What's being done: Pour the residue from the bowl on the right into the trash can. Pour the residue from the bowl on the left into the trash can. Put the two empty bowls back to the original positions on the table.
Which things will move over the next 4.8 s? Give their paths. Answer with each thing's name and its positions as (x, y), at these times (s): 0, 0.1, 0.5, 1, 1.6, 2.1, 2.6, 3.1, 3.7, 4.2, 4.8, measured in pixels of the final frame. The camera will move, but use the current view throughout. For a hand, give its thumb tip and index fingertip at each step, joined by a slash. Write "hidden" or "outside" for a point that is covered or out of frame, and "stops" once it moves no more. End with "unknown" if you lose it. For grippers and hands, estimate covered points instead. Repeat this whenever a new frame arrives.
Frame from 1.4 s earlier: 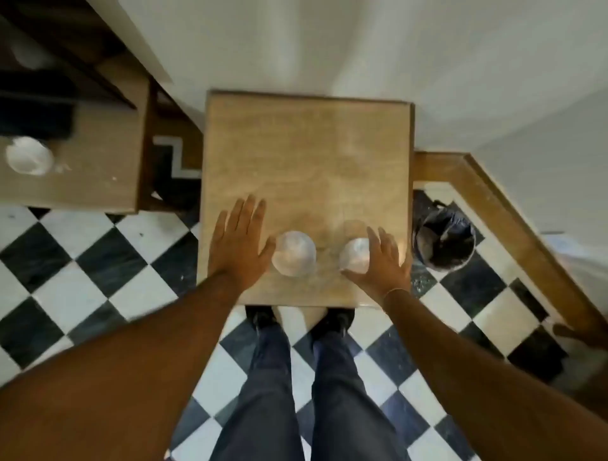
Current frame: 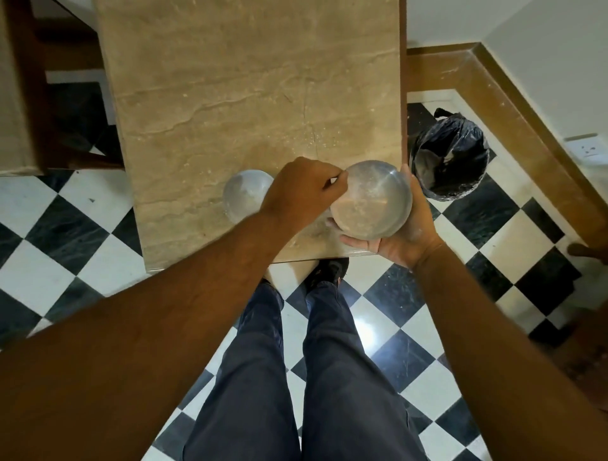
shiny translucent round bowl: (371, 200) (385, 199) (534, 135) (479, 151) (450, 148) (337, 197) (336, 186) stops
frosted translucent round bowl: (248, 196) (248, 196) (248, 196) (248, 196) (248, 196) (256, 198) (279, 180) (383, 188) (501, 138) (529, 100) (491, 143)
left hand: (340, 173)/(321, 198) (355, 167)/(329, 198) (260, 164)/(253, 138) (241, 185)/(220, 161) (292, 206)/(238, 169) (279, 221)/(241, 165) (312, 208)/(263, 133) (402, 234)/(370, 131) (222, 190)/(189, 163) (229, 195)/(201, 170) (240, 191)/(209, 165)
right hand: (400, 167)/(344, 189) (419, 164)/(361, 180) (498, 125)/(546, 125) (459, 136)/(512, 126) (485, 132)/(449, 137) (350, 175)/(349, 183) (354, 151)/(354, 160) (410, 146)/(361, 166) (468, 133)/(519, 113) (499, 92)/(563, 75) (488, 113)/(509, 124)

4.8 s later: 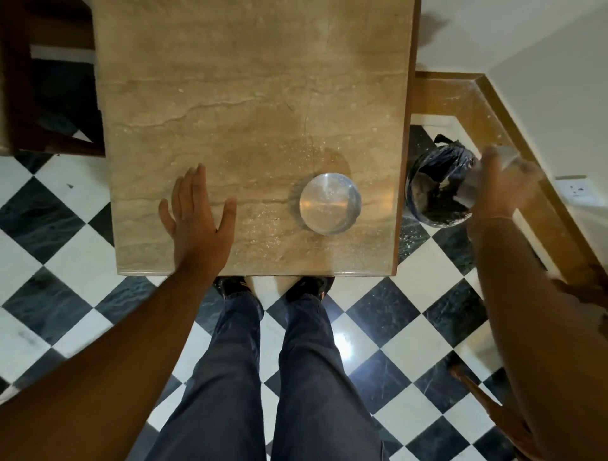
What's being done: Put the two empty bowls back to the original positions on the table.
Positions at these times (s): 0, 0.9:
frosted translucent round bowl: (489, 178) (248, 193)
left hand: (227, 199)/(197, 168) (277, 225)/(233, 156)
right hand: (490, 147)/(508, 160) (350, 165)/(338, 182)

